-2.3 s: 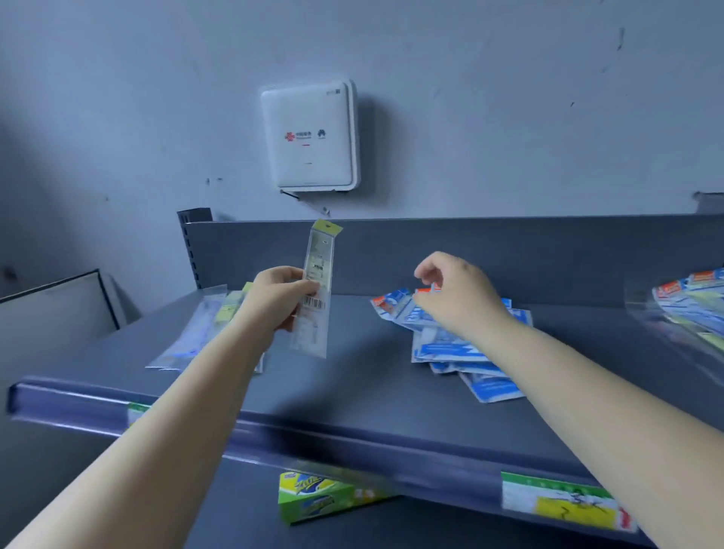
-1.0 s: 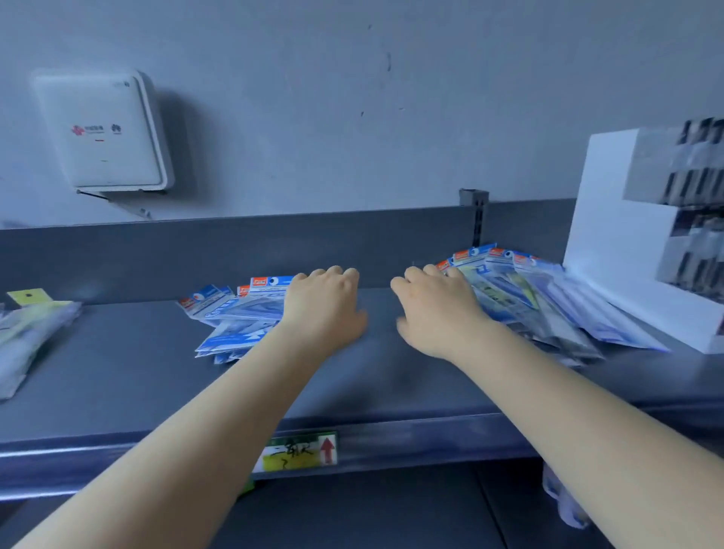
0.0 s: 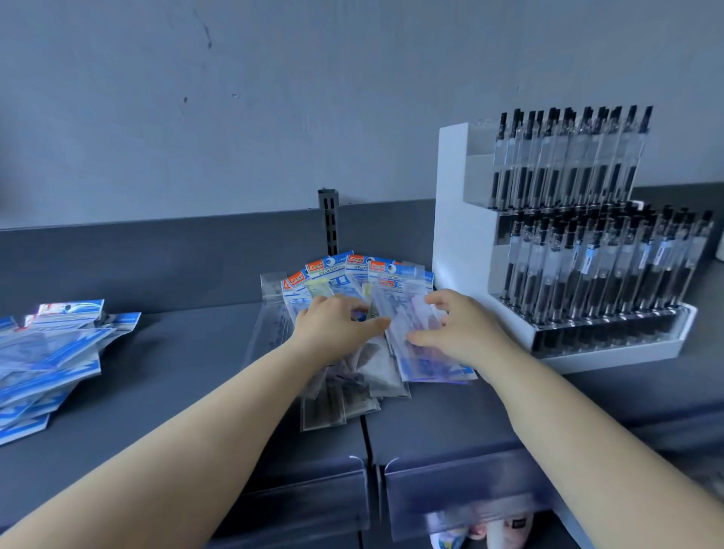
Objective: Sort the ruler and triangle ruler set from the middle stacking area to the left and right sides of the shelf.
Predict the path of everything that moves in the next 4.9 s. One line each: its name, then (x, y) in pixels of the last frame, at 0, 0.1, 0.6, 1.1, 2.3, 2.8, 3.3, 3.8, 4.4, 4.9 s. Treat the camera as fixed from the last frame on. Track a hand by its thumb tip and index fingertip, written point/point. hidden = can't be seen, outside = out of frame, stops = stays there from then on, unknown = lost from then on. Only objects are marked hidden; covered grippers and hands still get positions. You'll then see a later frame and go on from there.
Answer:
clear ruler in plain sleeve: hidden (363, 319) (351, 308) (339, 314) outside hidden hidden hidden hidden hidden
blue triangle ruler set pack: (409, 319) (408, 328) (386, 328) (379, 332) (28, 362) stops
purple-tinted ruler in clear sleeve: hidden hidden (423, 294) (422, 333) hidden hidden hidden hidden (435, 339) (421, 290)
left hand: (386, 314)/(366, 325) (385, 316)/(364, 327) (363, 301)/(358, 293) (351, 309)/(344, 297) outside outside outside (259, 341)/(250, 320) (394, 322)/(361, 321) (379, 320)/(345, 312)
right hand: (404, 334)/(422, 295) (401, 339)/(426, 294) (414, 321)/(417, 305) (405, 317)/(407, 313) (62, 320)/(83, 291) outside (2, 335)/(20, 312) (308, 330)/(316, 316) (415, 335)/(442, 341) (430, 298)/(422, 290)

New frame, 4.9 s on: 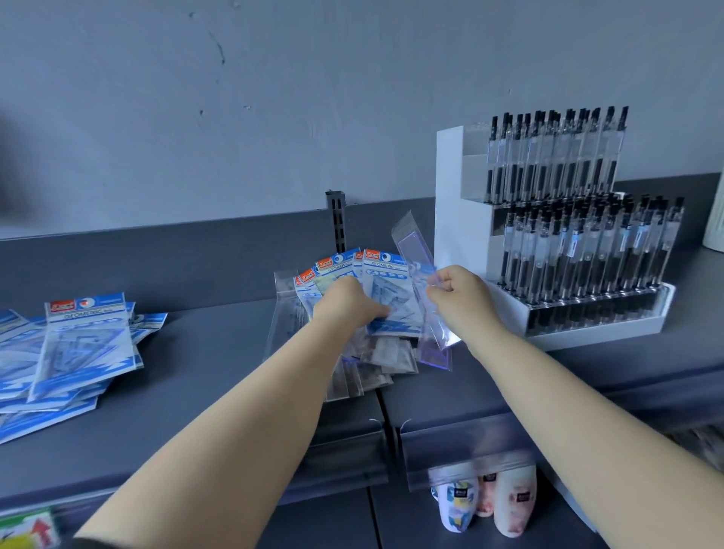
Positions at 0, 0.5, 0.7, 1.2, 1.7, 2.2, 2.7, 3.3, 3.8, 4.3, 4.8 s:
purple-tinted ruler in clear sleeve: (425, 280) (398, 269) (321, 262) (47, 297) (21, 321) (81, 287) outside outside outside stops
blue triangle ruler set pack: (390, 292) (352, 243) (268, 229) outside outside (31, 334) (32, 346) stops
left hand: (387, 309)/(356, 302) (331, 267)/(327, 266) (256, 267)/(254, 260) outside outside outside outside outside (78, 319)/(89, 302) (339, 319)/(331, 299) (344, 324)/(320, 322)
right hand: (434, 287)/(426, 280) (400, 271)/(391, 264) (334, 277)/(321, 261) (78, 306)/(86, 289) (98, 311)/(85, 294) (157, 288)/(156, 276) outside outside (121, 312)/(129, 297) (377, 319)/(376, 310) (351, 332)/(397, 315)

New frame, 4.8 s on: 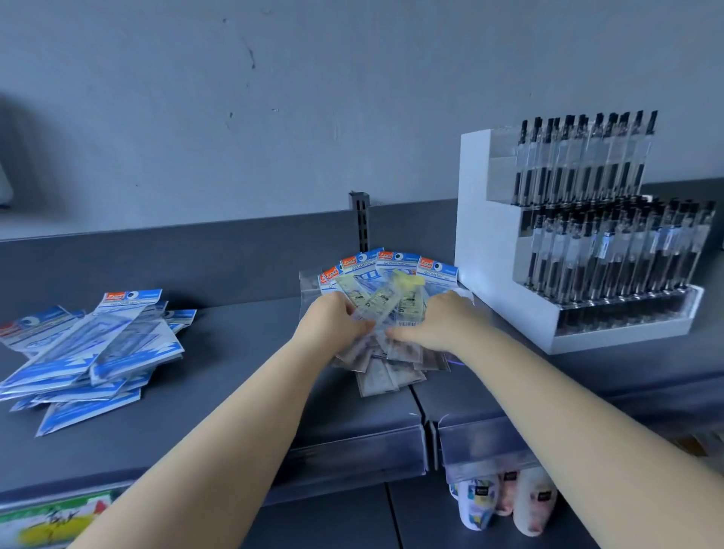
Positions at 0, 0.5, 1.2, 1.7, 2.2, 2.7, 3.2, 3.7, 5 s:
clear ruler in yellow-tab sleeve: (382, 300) (355, 276) outside outside outside hidden hidden hidden hidden
clear ruler in yellow-tab sleeve: (409, 311) (413, 281) (105, 297) outside outside outside stops
clear ruler with yellow label: hidden hidden hidden hidden hidden hidden hidden (402, 308) (410, 290)
left hand: (371, 322)/(350, 319) (321, 290)/(329, 295) outside outside outside outside (255, 339)/(249, 315) (374, 319)/(358, 306) (362, 316)/(336, 318)
right hand: (380, 330)/(422, 314) (418, 300)/(428, 302) (37, 357)/(34, 331) outside outside outside (292, 331)/(301, 315) (415, 317)/(419, 299) (409, 287)/(406, 294)

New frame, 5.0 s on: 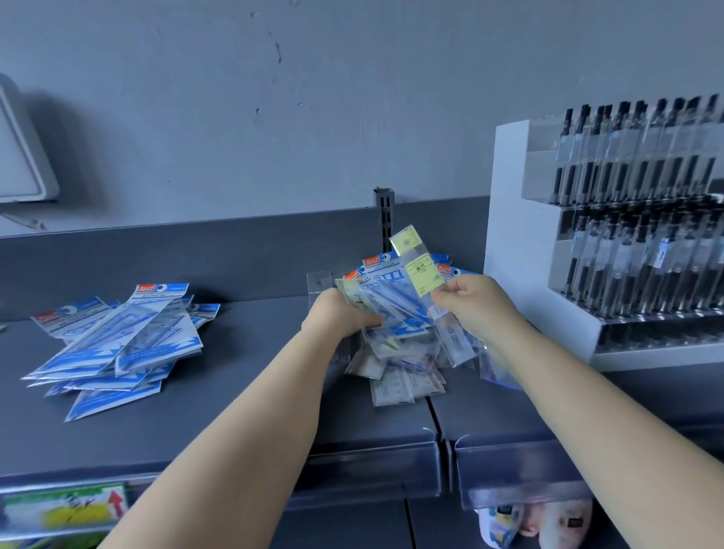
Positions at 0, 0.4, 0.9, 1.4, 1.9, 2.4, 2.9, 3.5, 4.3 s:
clear ruler in yellow-tab sleeve: (362, 306) (328, 271) (183, 265) outside outside hidden hidden hidden hidden
clear ruler with yellow label: (432, 294) (359, 276) (172, 290) outside outside outside stops
clear ruler in plain sleeve: hidden hidden hidden hidden hidden (316, 313) (316, 313) (316, 313) (309, 295)
left hand: (382, 318)/(355, 320) (338, 273)/(335, 272) (195, 285)/(192, 279) outside outside outside (272, 351)/(274, 325) (338, 327)/(298, 336) (290, 318)/(288, 313)
right hand: (432, 291)/(429, 298) (355, 294)/(353, 282) (210, 311)/(231, 310) outside outside outside (297, 334)/(307, 325) (380, 318)/(394, 327) (372, 302)/(379, 315)

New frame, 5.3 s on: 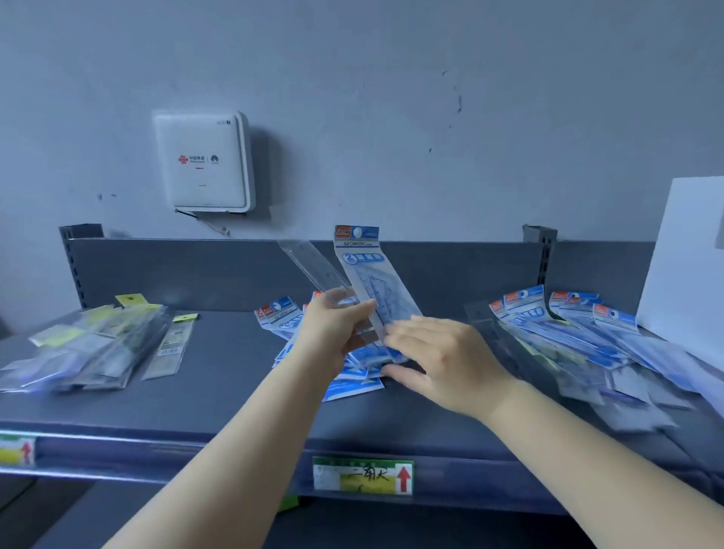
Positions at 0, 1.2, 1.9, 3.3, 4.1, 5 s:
clear ruler in plain sleeve: (326, 283) (122, 331) (122, 331) hidden hidden hidden
blue triangle ruler set pack: (376, 285) (322, 319) stops
purple-tinted ruler in clear sleeve: (705, 391) (705, 391) (705, 391) (705, 391) (702, 326) (698, 325)
blue triangle ruler set pack: hidden hidden hidden (656, 348) (649, 345) (619, 310)
left hand: (374, 300)/(373, 297) (87, 327)/(84, 309) (325, 311)/(322, 291) (630, 363)/(603, 356) (622, 336)/(606, 336) (620, 320)/(610, 320)
right hand: (386, 363)/(390, 346) (193, 320)/(205, 313) (344, 319)/(353, 299) (672, 379)/(674, 365) (695, 335)/(691, 314) (686, 326)/(682, 311)

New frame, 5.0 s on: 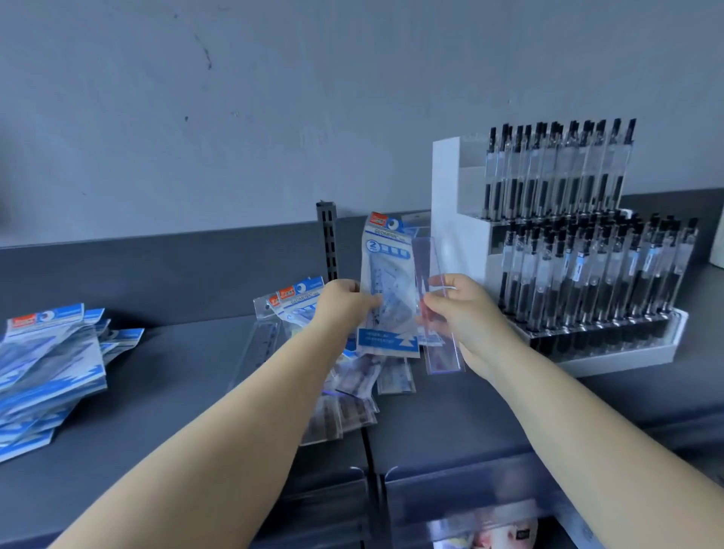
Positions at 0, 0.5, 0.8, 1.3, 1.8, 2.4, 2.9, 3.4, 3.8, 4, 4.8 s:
purple-tinted ruler in clear sleeve: (434, 297) (271, 290) (106, 295) outside outside outside hidden hidden hidden hidden hidden
blue triangle ruler set pack: (389, 286) (207, 264) (51, 278) (65, 313) (76, 344) stops
blue triangle ruler set pack: hidden hidden (395, 314) (395, 314) (395, 314) (395, 314) (395, 314) (395, 314) (381, 312) (378, 315) (303, 300)
blue triangle ruler set pack: hidden hidden hidden hidden hidden (308, 317) (308, 317) (308, 317) (333, 319) (322, 319) hidden
clear ruler in plain sleeve: (258, 345) (258, 345) (258, 345) (258, 345) (258, 345) (258, 345) (258, 345) (258, 345) (258, 345) (258, 345) (208, 372)
left hand: (381, 299)/(371, 300) (193, 274)/(191, 280) (22, 297)/(19, 306) outside outside outside (248, 324)/(244, 294) (337, 322)/(322, 313) (334, 327)/(324, 310) (303, 324)/(288, 306) (222, 385)/(195, 380)
right hand: (427, 298)/(424, 283) (271, 292)/(262, 264) (111, 302)/(102, 273) outside outside (4, 338)/(32, 305) (267, 330)/(279, 297) (384, 325)/(397, 321) (373, 336)/(401, 298) (381, 333)/(415, 301) (322, 324)/(322, 312)

